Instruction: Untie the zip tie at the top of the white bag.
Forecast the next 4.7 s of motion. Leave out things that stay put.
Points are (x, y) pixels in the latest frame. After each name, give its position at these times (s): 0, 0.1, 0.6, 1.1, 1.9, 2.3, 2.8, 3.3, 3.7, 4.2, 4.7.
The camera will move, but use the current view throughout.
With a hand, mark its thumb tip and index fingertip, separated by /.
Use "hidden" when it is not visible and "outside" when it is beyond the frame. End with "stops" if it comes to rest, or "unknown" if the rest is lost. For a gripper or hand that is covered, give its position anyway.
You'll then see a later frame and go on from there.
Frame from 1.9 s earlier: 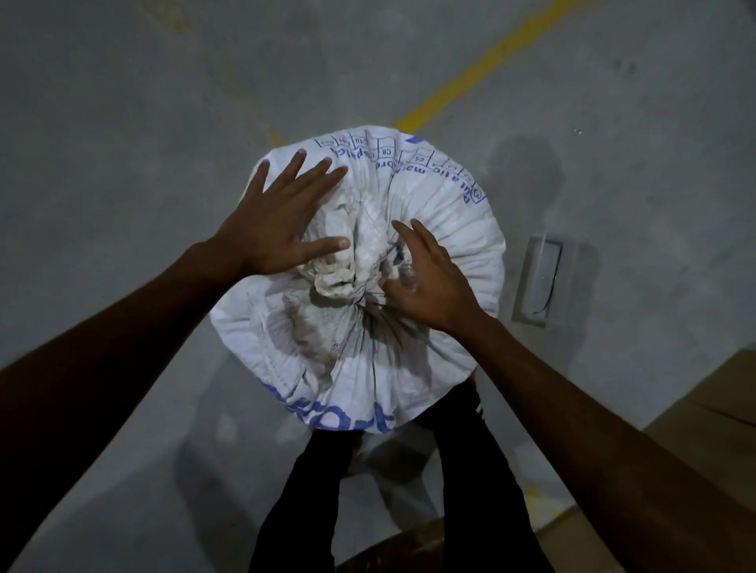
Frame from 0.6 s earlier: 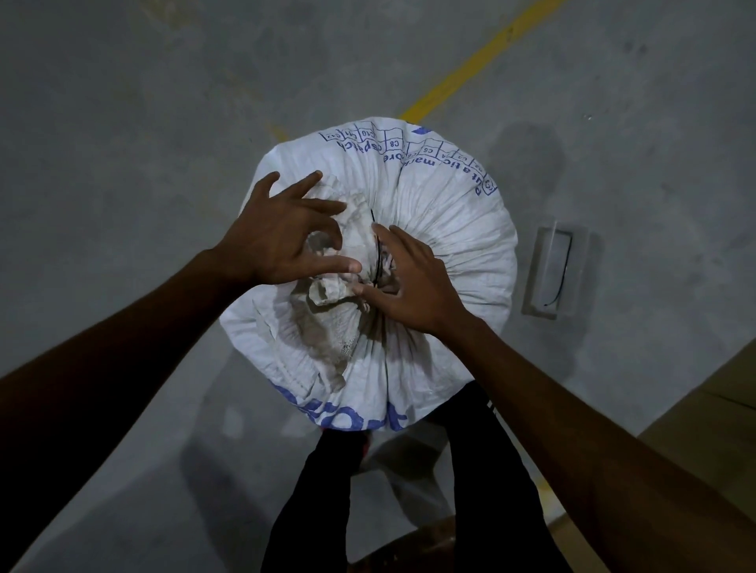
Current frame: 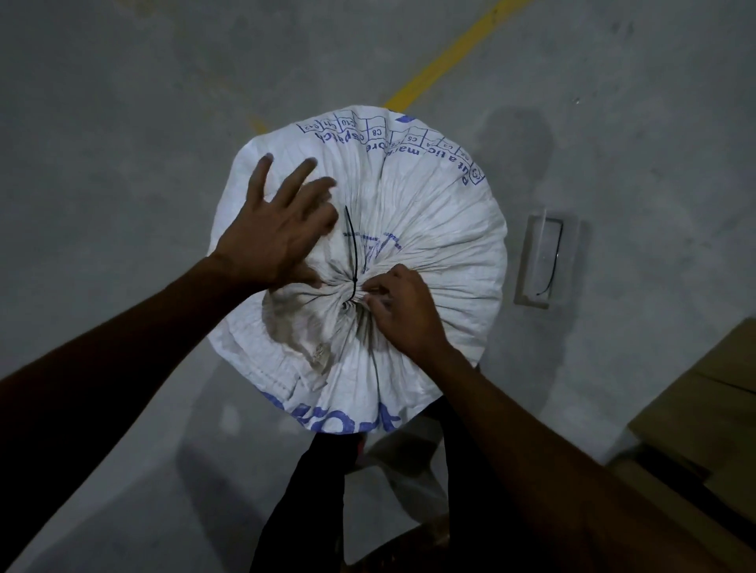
black zip tie: (354, 265) (354, 265) (342, 278) (344, 287) (374, 325) (382, 327) (384, 330) (382, 330) (379, 330) (390, 321) (410, 237)
left hand: (331, 285)/(315, 217) (332, 284)/(335, 241) (337, 294)/(309, 279) (335, 288)/(333, 283) (353, 288)/(343, 284) (351, 287)/(336, 285) (351, 281)/(331, 289) (346, 283)/(330, 289) (342, 281)/(334, 283) (343, 239)/(347, 242) (427, 186)/(421, 191)
right hand: (365, 297)/(366, 287) (363, 295)/(360, 288) (346, 294)/(352, 292) (349, 305)/(352, 306) (394, 349)/(394, 350) (391, 344)/(394, 333) (399, 343)/(404, 340) (399, 343)/(403, 340) (398, 343)/(403, 339) (397, 329)/(412, 321) (399, 242)/(403, 235)

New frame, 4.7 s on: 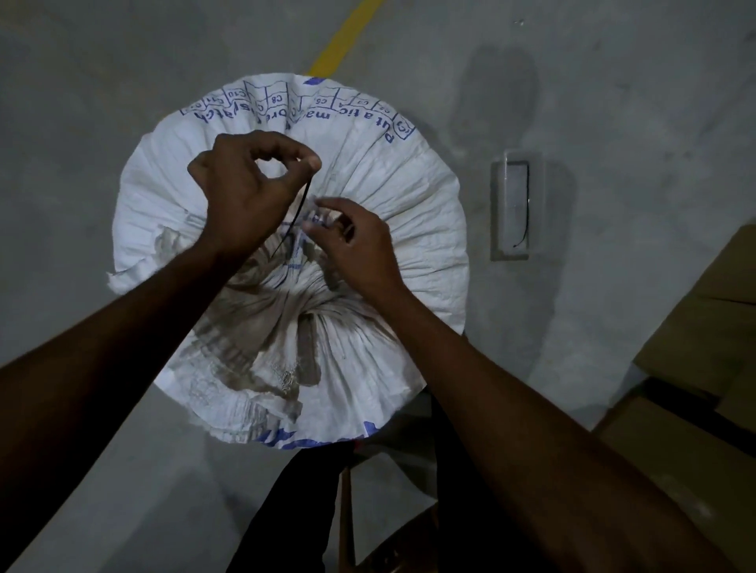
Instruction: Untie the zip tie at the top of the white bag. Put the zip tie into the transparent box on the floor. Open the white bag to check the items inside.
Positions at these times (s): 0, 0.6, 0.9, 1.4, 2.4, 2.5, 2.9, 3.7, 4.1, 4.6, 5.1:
white woven bag with blue print: (291, 262) (291, 262) (291, 262) (291, 262) (291, 262) (291, 262) (291, 262) (291, 262) (291, 262) (291, 262) (300, 280)
black zip tie: (294, 219) (456, 148) (591, 171) (541, 180) (525, 197) (525, 197) (525, 197) hidden hidden hidden hidden
left hand: (314, 152)/(312, 160) (413, 63)/(403, 77) (536, 178)/(516, 178) (528, 203)/(521, 203) (542, 177)/(547, 130) (553, 145)/(562, 83) (438, 28)/outside (142, 333)/(55, 235) (152, 367)/(84, 272) (187, 362)/(124, 283) (226, 374)/(210, 307)
right hand: (310, 225)/(318, 215) (478, 195)/(480, 211) (589, 187)/(573, 193) (537, 207)/(535, 206) (558, 188)/(588, 147) (570, 159)/(607, 98) (494, 68)/outside (245, 391)/(147, 295) (261, 363)/(198, 299) (289, 309)/(258, 281) (294, 289)/(306, 270)

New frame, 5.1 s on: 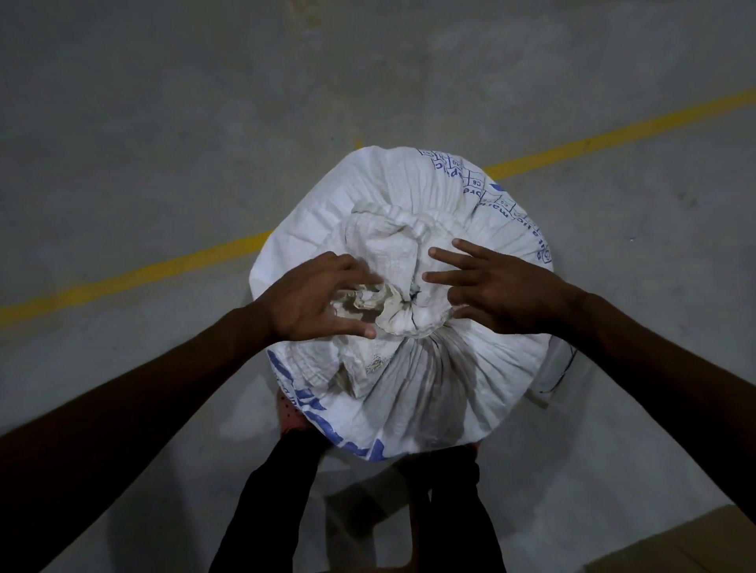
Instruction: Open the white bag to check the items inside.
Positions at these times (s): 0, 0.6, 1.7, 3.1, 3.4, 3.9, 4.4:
left hand: (374, 333)/(381, 282) (397, 341)/(401, 304) (398, 290)/(418, 334) (441, 370)/(423, 353) (447, 367)/(434, 328) (435, 351)/(410, 334) (405, 399)/(383, 366)
right hand: (449, 309)/(459, 303) (435, 334)/(419, 294) (474, 352)/(456, 300) (469, 338)/(437, 307) (489, 346)/(474, 318) (466, 345)/(487, 336) (472, 394)/(484, 368)

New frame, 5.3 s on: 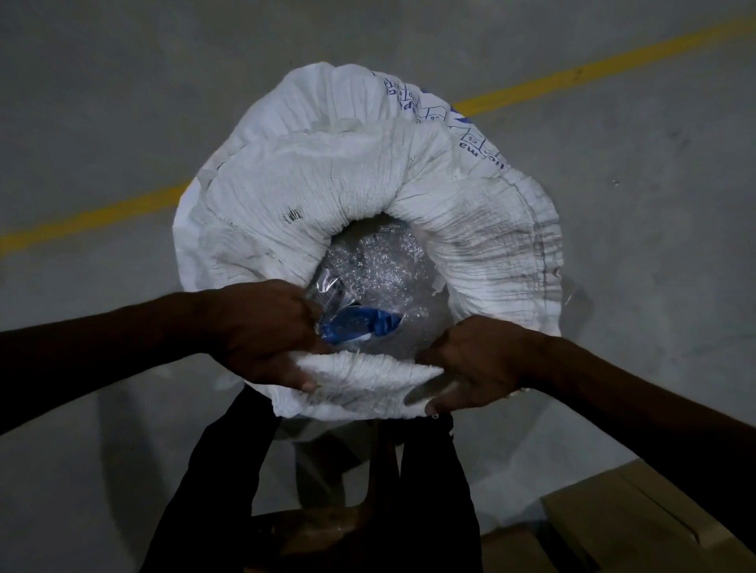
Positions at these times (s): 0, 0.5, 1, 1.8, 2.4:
white woven bag with blue print: (366, 248) (371, 253) (366, 250) (359, 255) (356, 237)
left hand: (318, 386)/(330, 357) (291, 359)/(329, 307) (308, 367)/(329, 335) (312, 414)/(350, 371) (365, 213)/(374, 165)
right hand: (424, 405)/(420, 364) (421, 368)/(397, 343) (412, 361)/(389, 332) (403, 401)/(401, 393) (418, 237)/(432, 198)

